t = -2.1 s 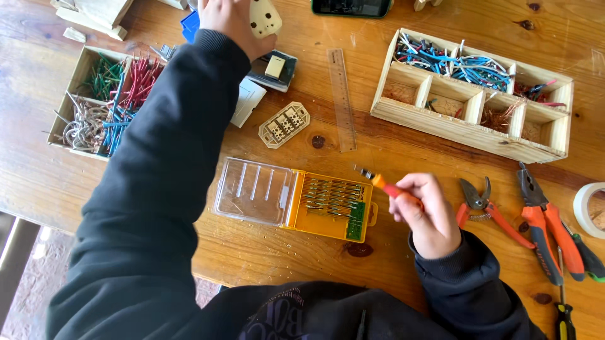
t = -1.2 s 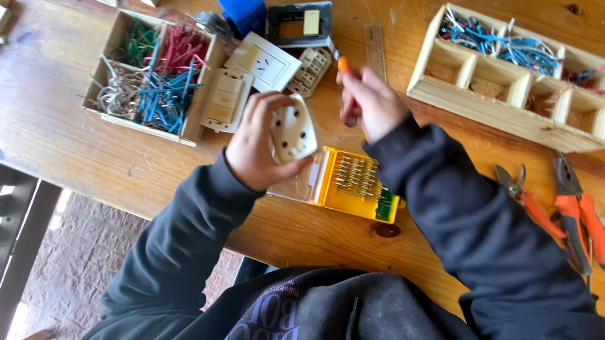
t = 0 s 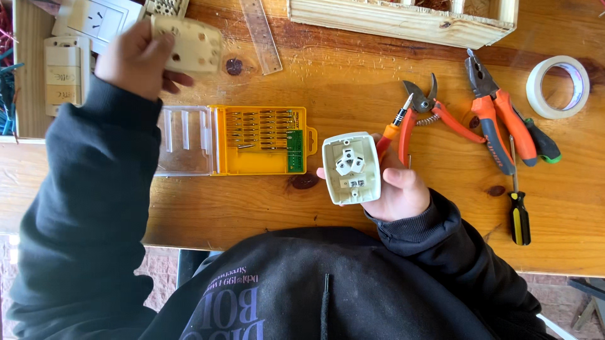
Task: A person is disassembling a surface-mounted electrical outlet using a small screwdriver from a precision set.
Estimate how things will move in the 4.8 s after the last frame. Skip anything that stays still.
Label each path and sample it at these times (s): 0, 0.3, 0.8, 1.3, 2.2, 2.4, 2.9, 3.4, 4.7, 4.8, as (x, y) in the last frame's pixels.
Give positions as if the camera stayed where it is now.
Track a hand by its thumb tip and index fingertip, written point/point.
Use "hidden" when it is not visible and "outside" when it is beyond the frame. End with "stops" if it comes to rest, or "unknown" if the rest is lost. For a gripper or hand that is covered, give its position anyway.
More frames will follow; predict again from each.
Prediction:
red and orange precision screwdriver: (388, 138) (395, 140) (379, 128) (411, 136) (383, 185) (372, 187) stops
cream outlet housing: (351, 168) (356, 172) (335, 167) (302, 147) (301, 163) stops
small metal screwdriver bit: (408, 101) (416, 105) (402, 84) (342, 116) (323, 158) (319, 162) stops
left hand: (170, 38)/(176, 49) (172, 47)/(147, 25) (340, 215)/(323, 130) (313, 187)/(286, 117) (311, 207)/(288, 130) (313, 207)/(293, 132) (314, 204)/(296, 137) (316, 200)/(297, 140) (317, 197)/(289, 145) (316, 203)/(288, 142)
right hand: (384, 175)/(381, 132) (380, 187)/(381, 139) (367, 176)/(351, 137) (410, 140)/(422, 124) (378, 189)/(388, 177) (373, 197)/(384, 179) (369, 196)/(367, 184) (368, 197)/(369, 185) (367, 203)/(373, 181) (373, 201)/(375, 184)

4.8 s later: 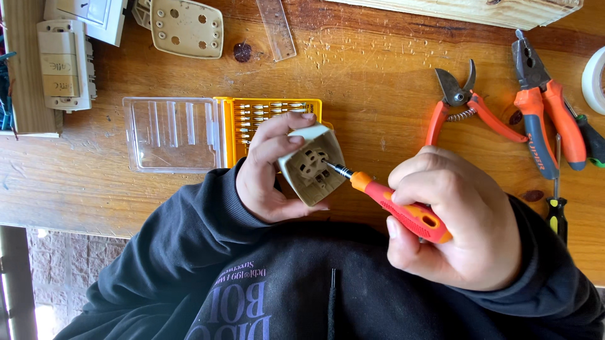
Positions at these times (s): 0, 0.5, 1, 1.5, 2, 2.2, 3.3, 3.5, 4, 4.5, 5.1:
red and orange precision screwdriver: (389, 199) (386, 198) (378, 199) (409, 195) (399, 185) (389, 186) (380, 174) (378, 179) (350, 170) (330, 165) (326, 161)
cream outlet housing: (312, 165) (311, 166) (315, 168) (308, 167) (309, 168) (309, 168) (313, 168) (317, 178) (313, 188) (318, 186) (317, 181)
small metal screwdriver bit: (329, 163) (332, 168) (335, 170) (337, 169) (332, 164) (331, 162) (334, 174) (333, 188) hidden hidden hidden
left hand: (327, 208)/(296, 143) (327, 208)/(293, 148) (327, 215)/(296, 143) (316, 219)/(286, 129) (319, 220)/(289, 132) (320, 218)/(291, 131) (272, 173)/(328, 130) (271, 144)/(351, 169) (298, 137)/(321, 224) (299, 133)/(332, 214) (302, 133)/(338, 191)
right hand: (392, 215)/(396, 197) (399, 226)/(393, 214) (396, 231)/(387, 229) (415, 209)/(433, 199) (404, 198)/(420, 192) (400, 202)/(405, 197) (393, 173)/(373, 163) (382, 184)/(359, 171) (322, 163)/(311, 142) (327, 167)/(320, 153) (336, 161)/(329, 149)

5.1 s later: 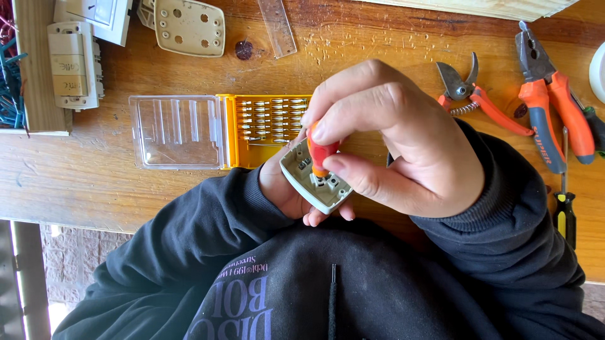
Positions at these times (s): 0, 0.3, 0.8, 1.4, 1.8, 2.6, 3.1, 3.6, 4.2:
red and orange precision screwdriver: (321, 151) (326, 149) (322, 136) (327, 143) (384, 159) (370, 184) (371, 192) (362, 182) (361, 155)
cream outlet housing: (318, 177) (319, 176) (318, 178) (317, 173) (319, 172) (309, 168) (319, 179) (322, 174) (274, 140)
small metal screwdriver bit: hidden hidden hidden hidden (330, 175) (323, 176) (334, 187) (317, 161) (299, 134)
left hand: (303, 128)/(339, 186) (307, 130)/(341, 182) (305, 130)/(347, 198) (291, 132)/(350, 158) (277, 158)/(336, 142) (259, 151)/(337, 141) (277, 161)/(346, 156) (278, 151)/(353, 156) (263, 180)/(260, 89)
right hand: (331, 152)/(324, 139) (330, 156)/(337, 136) (318, 145)/(307, 114) (323, 152)/(312, 116) (385, 167)/(429, 141) (403, 199)/(379, 192) (384, 198)/(364, 178) (384, 201)/(347, 203) (363, 164)/(347, 133)

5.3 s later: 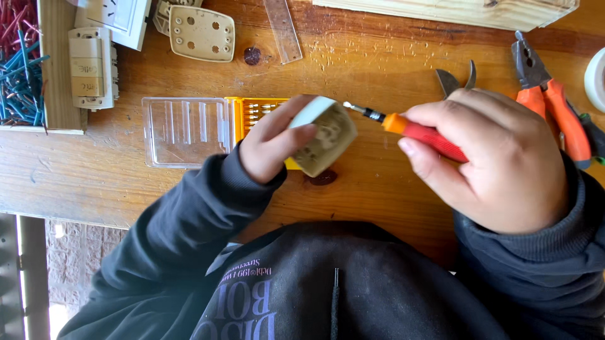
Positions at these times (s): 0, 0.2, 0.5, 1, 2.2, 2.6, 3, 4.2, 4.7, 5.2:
red and orange precision screwdriver: (416, 133) (426, 138) (403, 149) (352, 154) (370, 156) (344, 148) (333, 136) (364, 132) (350, 142) (349, 151)
cream outlet housing: (322, 136) (377, 143) (374, 132) stops
small metal screwdriver bit: (354, 108) (379, 112) (381, 119) (298, 115) hidden hidden hidden hidden hidden hidden
left hand: (313, 129)/(328, 102) (372, 128)/(375, 112) (370, 116)/(376, 101) (296, 114)/(294, 112) (298, 124)/(296, 126) (279, 144)/(280, 129) (311, 164)/(296, 138) (251, 120)/(253, 116) (249, 130)/(260, 130) (239, 128)/(236, 128)
right hand: (408, 134)/(409, 117) (421, 146)/(421, 129) (401, 156)/(395, 145) (351, 164)/(348, 153) (369, 164)/(363, 153) (344, 156)/(336, 140) (331, 144)/(330, 128) (360, 139)/(355, 128) (349, 148)/(347, 142) (347, 159)/(341, 142)

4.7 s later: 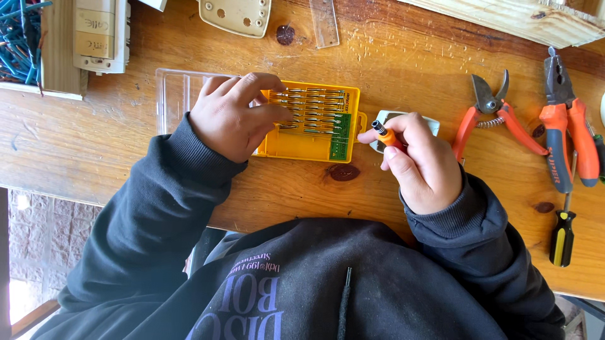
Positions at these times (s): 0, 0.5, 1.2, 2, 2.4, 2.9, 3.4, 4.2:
red and orange precision screwdriver: (389, 139) (385, 148) (341, 178) (364, 176) (481, 133) (499, 158) (450, 151) (447, 138)
cream outlet housing: (406, 130) (406, 130) (406, 130) (406, 130) (406, 130) (396, 138) (389, 138) (389, 135)
small metal screwdriver bit: hidden (270, 115) (310, 170) (329, 169) (433, 105) (440, 143) (415, 142) (426, 139)
left hand: (273, 115)/(286, 116) (265, 111)/(263, 111) (303, 172)/(298, 167) (343, 184)/(337, 152) (384, 169)/(408, 96) (384, 151)/(387, 109) (378, 153)/(383, 109) (379, 150)/(384, 104)
right hand: (390, 145)/(384, 138) (382, 156)/(376, 138) (332, 182)/(327, 169) (359, 178)/(348, 166) (474, 134)/(489, 128) (504, 159)/(526, 146) (444, 148)/(454, 133) (446, 135)/(432, 118)

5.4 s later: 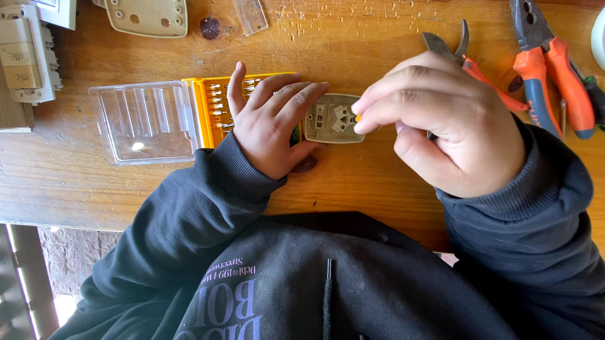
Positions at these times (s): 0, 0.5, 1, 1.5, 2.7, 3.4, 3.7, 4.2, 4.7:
red and orange precision screwdriver: (360, 119) (374, 104) (373, 121) (381, 113) (382, 101) (357, 117) (356, 148) (347, 149) (352, 143)
cream outlet housing: (334, 119) (335, 118) (334, 120) (346, 130) (336, 119) (284, 80) (290, 87) stops
left hand: (330, 136)/(322, 84) (329, 137)/(322, 84) (335, 144)/(321, 80) (355, 118)/(381, 104) (340, 149)/(340, 84) (228, 62)/(300, 30) (240, 68)/(314, 33) (235, 69)/(306, 31) (235, 69)/(308, 34)
right hand: (395, 108)/(361, 126) (386, 108)/(366, 79) (366, 120)/(350, 81) (362, 113)/(343, 72) (365, 105)/(359, 83) (364, 132)/(365, 121) (356, 181)/(352, 131) (364, 168)/(350, 153) (370, 158)/(362, 146)

